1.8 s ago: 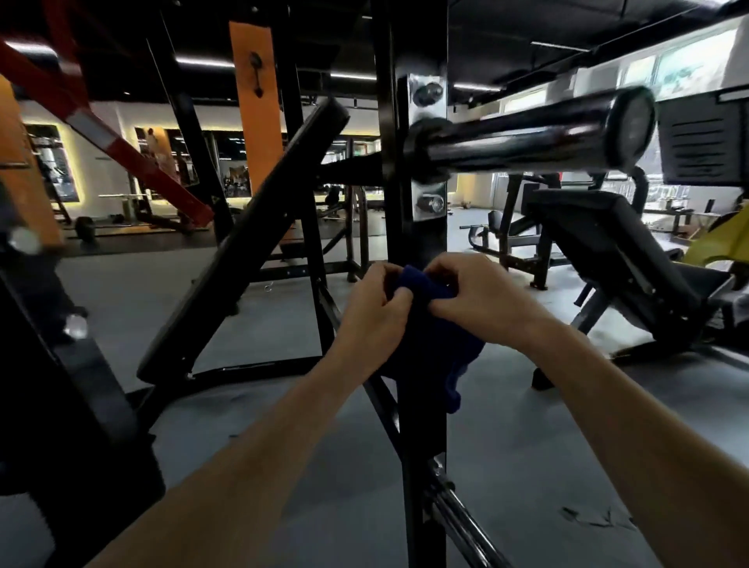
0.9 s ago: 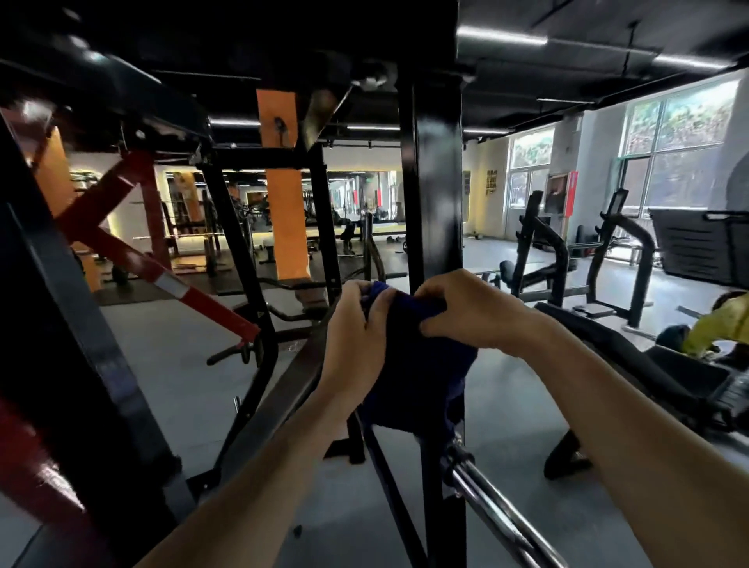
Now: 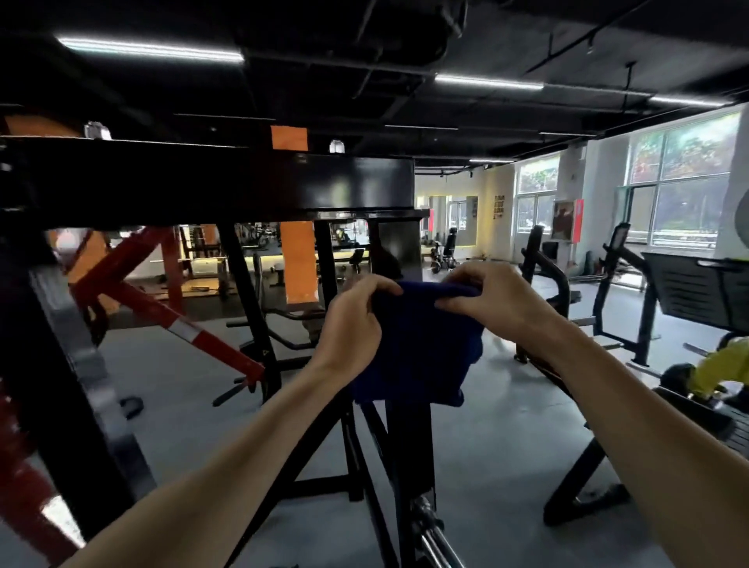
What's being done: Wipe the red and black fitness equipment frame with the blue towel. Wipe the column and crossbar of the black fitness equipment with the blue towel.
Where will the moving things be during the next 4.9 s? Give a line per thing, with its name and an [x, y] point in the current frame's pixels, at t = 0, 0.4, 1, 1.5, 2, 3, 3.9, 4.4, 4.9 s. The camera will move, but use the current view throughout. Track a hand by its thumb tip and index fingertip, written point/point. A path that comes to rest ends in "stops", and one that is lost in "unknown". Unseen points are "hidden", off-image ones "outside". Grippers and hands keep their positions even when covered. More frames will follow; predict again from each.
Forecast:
blue towel: [419, 342] [500, 345] [515, 350] [465, 329] [455, 361] [475, 506] outside [454, 567] outside
left hand: [366, 312]/[401, 292] [472, 312]/[469, 306] [502, 324]/[494, 317] [452, 316]/[447, 315] [451, 350]/[452, 349] [514, 548]/[519, 530] outside [465, 552]/[454, 560] outside
right hand: [438, 303]/[439, 289] [505, 313]/[502, 302] [516, 326]/[512, 318] [461, 312]/[456, 304] [440, 345]/[432, 343] [461, 489]/[458, 500] outside [445, 550]/[439, 544] outside

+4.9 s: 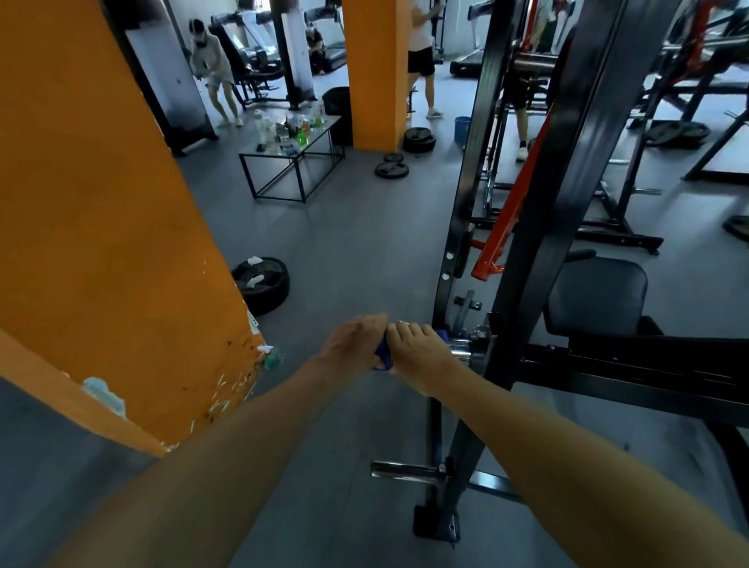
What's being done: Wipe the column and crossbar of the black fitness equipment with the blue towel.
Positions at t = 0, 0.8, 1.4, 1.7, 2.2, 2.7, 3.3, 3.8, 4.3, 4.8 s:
blue towel: [385, 350] [415, 375] [395, 524] [395, 445] [376, 470] [408, 482] [404, 460] [410, 438] [583, 364] outside
left hand: [382, 364]/[377, 339] [390, 402]/[393, 402] [388, 519]/[389, 518] [386, 470]/[386, 462] [372, 479]/[366, 474] [402, 490]/[403, 477] [406, 460]/[386, 448] [396, 419]/[401, 410] [637, 263]/[607, 222] outside
right hand: [394, 368]/[398, 340] [421, 416]/[403, 392] [399, 519]/[400, 512] [410, 474]/[402, 449] [384, 479]/[381, 456] [420, 485]/[420, 468] [415, 467]/[417, 460] [404, 442]/[417, 424] [643, 340]/[641, 199] outside

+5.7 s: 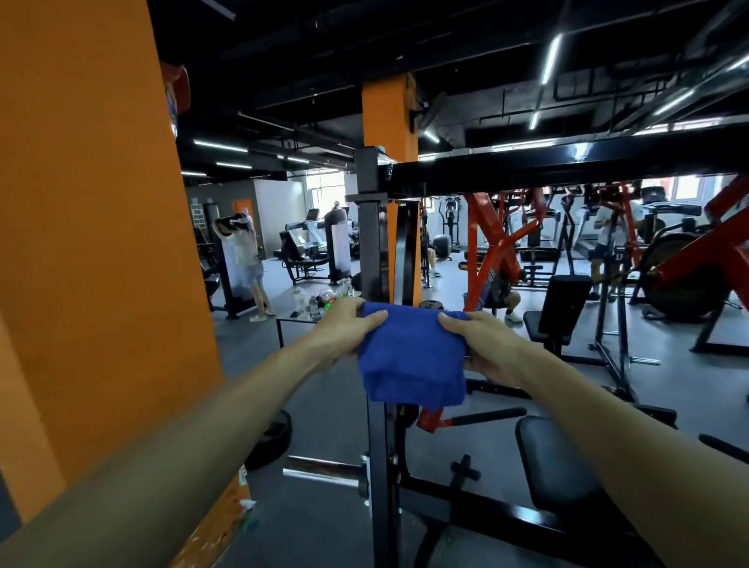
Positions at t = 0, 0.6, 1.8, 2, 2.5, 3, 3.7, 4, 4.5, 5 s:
blue towel: [411, 354] [436, 299] [378, 183] [378, 184] [377, 178] [389, 157] [387, 237] [379, 234] [378, 262] [379, 231]
left hand: [385, 311]/[378, 321] [419, 249]/[424, 274] [383, 237]/[362, 143] [381, 236]/[363, 145] [376, 225]/[365, 145] [376, 226]/[365, 144] [355, 238]/[357, 236] [351, 232]/[361, 227] [391, 263]/[361, 263] [396, 231]/[359, 225]
right hand: [436, 315]/[429, 323] [425, 240]/[418, 264] [398, 207]/[384, 182] [389, 181]/[372, 175] [394, 180]/[376, 166] [406, 178]/[388, 164] [387, 255]/[379, 241] [391, 238]/[385, 248] [395, 275]/[391, 266] [389, 238]/[392, 233]

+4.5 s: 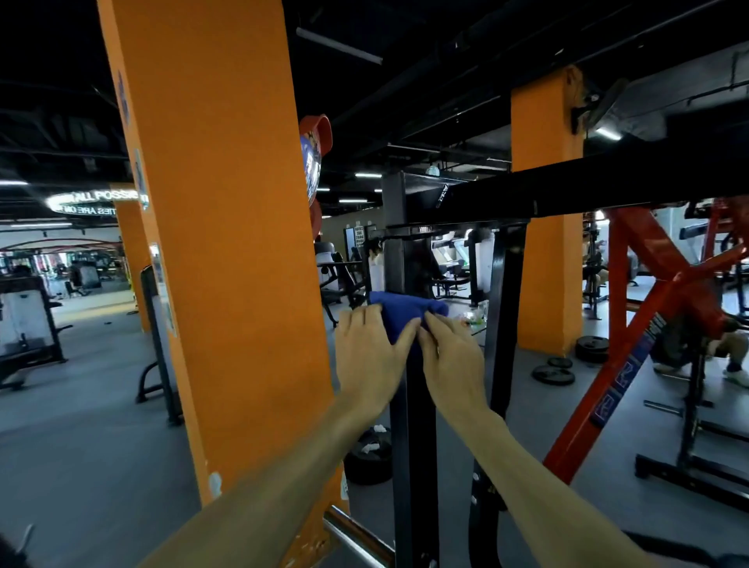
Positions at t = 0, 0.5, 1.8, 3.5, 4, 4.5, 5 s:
blue towel: [405, 312] [407, 273] [415, 496] [410, 344] [414, 482] outside outside
left hand: [416, 315]/[386, 312] [425, 274]/[379, 267] [426, 506]/[401, 499] [422, 348]/[398, 355] [426, 489]/[396, 487] outside outside
right hand: [425, 330]/[426, 317] [424, 281]/[430, 274] [433, 506]/[438, 506] [430, 355]/[433, 352] [441, 488]/[437, 488] outside outside

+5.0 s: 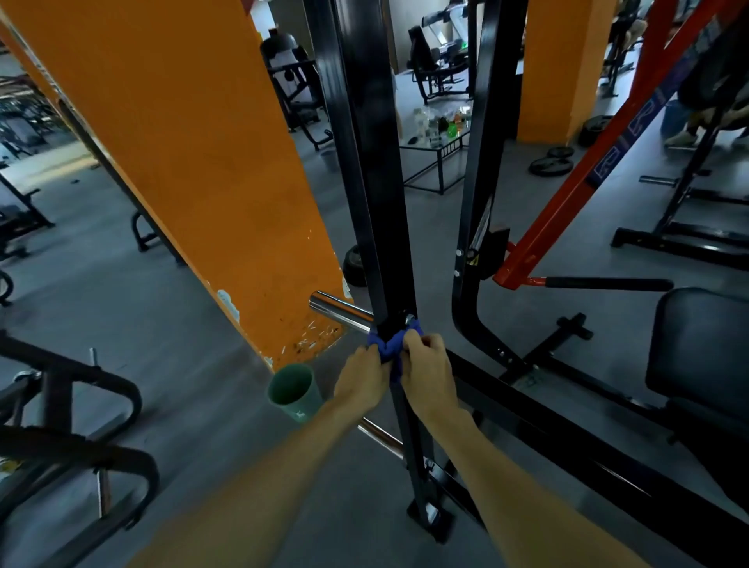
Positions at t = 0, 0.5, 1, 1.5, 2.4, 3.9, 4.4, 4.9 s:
blue towel: [394, 344] [384, 393] [396, 373] [397, 375] [400, 382] [416, 443] [417, 461] [419, 466]
left hand: [390, 359]/[384, 359] [376, 390]/[364, 389] [402, 383]/[383, 379] [406, 384]/[386, 374] [408, 395]/[392, 373] [420, 457]/[403, 440] [416, 471]/[403, 446] [398, 471]/[400, 461]
right hand: [406, 353]/[401, 351] [396, 409]/[392, 410] [410, 387]/[421, 372] [408, 378]/[407, 370] [415, 397]/[417, 376] [430, 452]/[433, 438] unknown

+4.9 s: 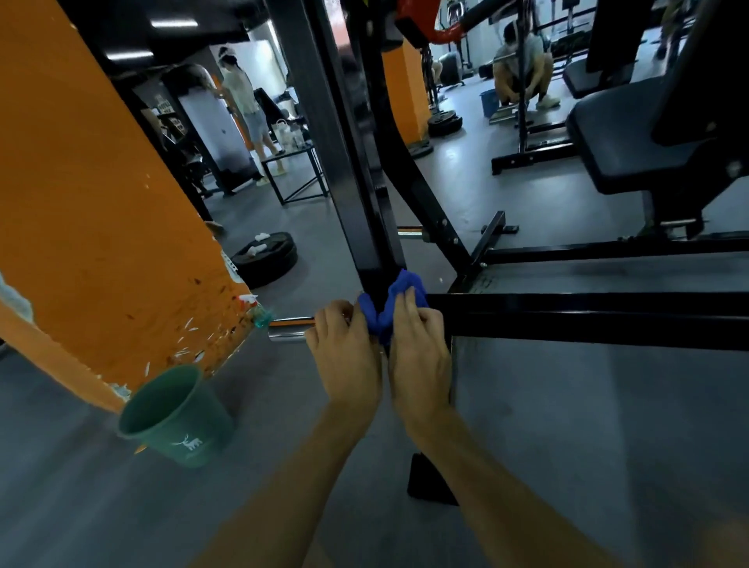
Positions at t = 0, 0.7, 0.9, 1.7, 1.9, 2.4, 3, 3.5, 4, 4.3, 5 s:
blue towel: [393, 302] [406, 365] [406, 360] [419, 382] [419, 366] [431, 392] [436, 437] [445, 457] [451, 478] [463, 453] [477, 489]
left hand: [361, 344]/[357, 319] [415, 360]/[382, 354] [418, 355]/[384, 353] [434, 387]/[414, 397] [428, 381]/[408, 395] [436, 411]/[423, 430] [406, 414]/[437, 384] [424, 445]/[451, 422] [427, 443]/[447, 428] [433, 448]/[445, 433] [436, 442]/[442, 426]
right hand: [401, 322]/[406, 293] [424, 368]/[426, 351] [430, 360]/[420, 358] [436, 386]/[430, 395] [436, 361]/[431, 369] [433, 412]/[432, 391] [414, 455]/[448, 420] [423, 482]/[455, 451] [437, 523]/[456, 493] [468, 486]/[471, 448] [476, 497]/[473, 507]

